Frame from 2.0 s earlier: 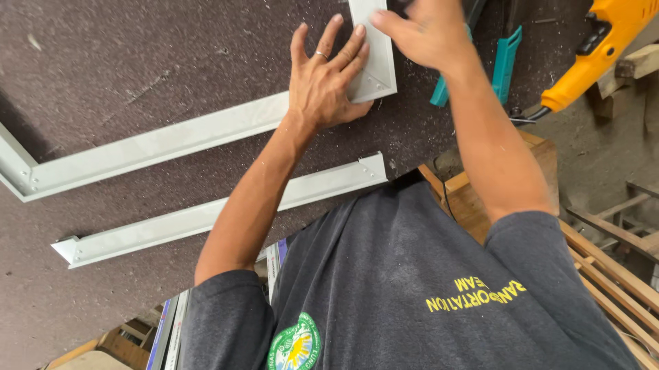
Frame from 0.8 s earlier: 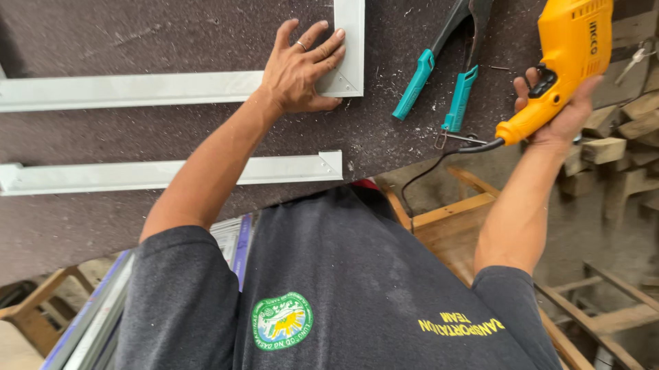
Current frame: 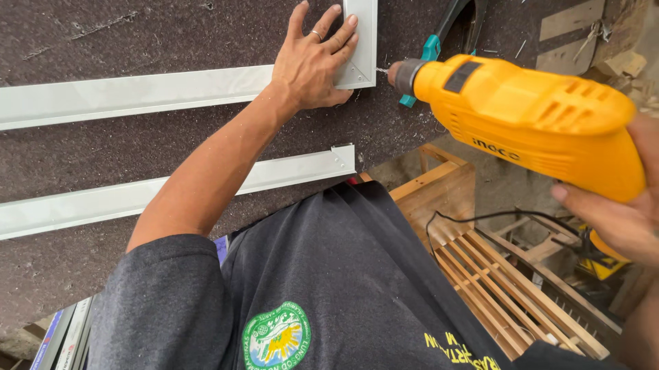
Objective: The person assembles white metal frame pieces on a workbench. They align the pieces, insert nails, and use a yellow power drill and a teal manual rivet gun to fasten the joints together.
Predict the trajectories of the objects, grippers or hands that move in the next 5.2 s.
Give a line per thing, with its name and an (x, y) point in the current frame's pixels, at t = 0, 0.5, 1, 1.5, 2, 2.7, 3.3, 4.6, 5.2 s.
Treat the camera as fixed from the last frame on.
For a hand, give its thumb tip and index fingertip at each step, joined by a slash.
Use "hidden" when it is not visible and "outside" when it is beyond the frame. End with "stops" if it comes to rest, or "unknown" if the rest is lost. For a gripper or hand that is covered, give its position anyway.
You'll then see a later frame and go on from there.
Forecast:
yellow power drill: (525, 118) (492, 93) (483, 85) (492, 70) (499, 72) (592, 119) (553, 49) (560, 64) (560, 64)
small metal rivet: hidden hidden hidden hidden hidden hidden hidden outside (381, 64)
left hand: (345, 94)/(352, 36) (347, 90)/(353, 33) (350, 89)/(355, 34) (350, 89)/(356, 34) (350, 89)/(357, 32) (341, 88)/(354, 30) (338, 82)/(352, 19) (342, 83)/(351, 19) (359, 86)/(373, 27)
right hand: (566, 191)/(576, 140) (524, 150)/(541, 69) (525, 133)/(532, 53) (537, 114)/(545, 34) (539, 118)/(551, 38) (576, 174)/(613, 131) (530, 77)/(553, 80) outside (397, 52)/(404, 53)

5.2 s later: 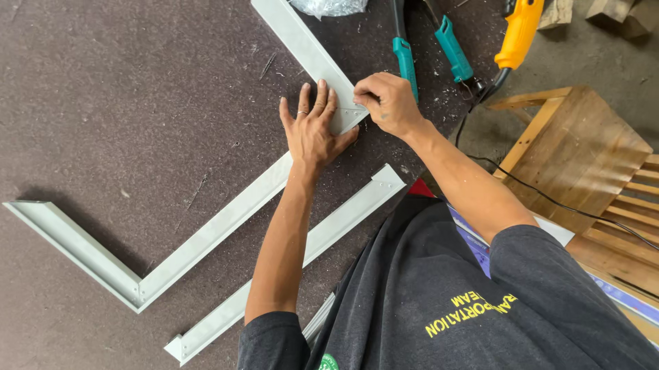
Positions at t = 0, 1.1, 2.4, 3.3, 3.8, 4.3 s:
teal-handled rivet gun: (427, 36) (437, 46) (426, 124) (393, 102) (415, 134) (406, 140)
right hand: (354, 95)/(359, 91) (429, 47)/outside (411, 131)/(394, 81) (401, 119)/(377, 76) (420, 163)/(412, 107) (433, 189)/(433, 170)

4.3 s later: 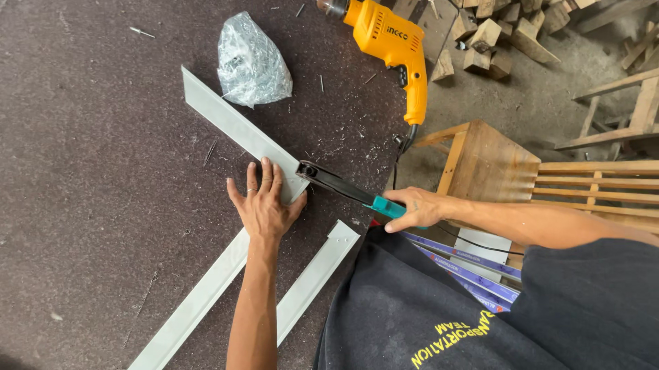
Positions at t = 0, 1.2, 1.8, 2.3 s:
teal-handled rivet gun: (356, 193) (359, 207) (370, 194) (355, 193)
right hand: (392, 231)/(387, 213) (374, 241)/(377, 234) (383, 213)/(364, 169) (364, 224)/(369, 219)

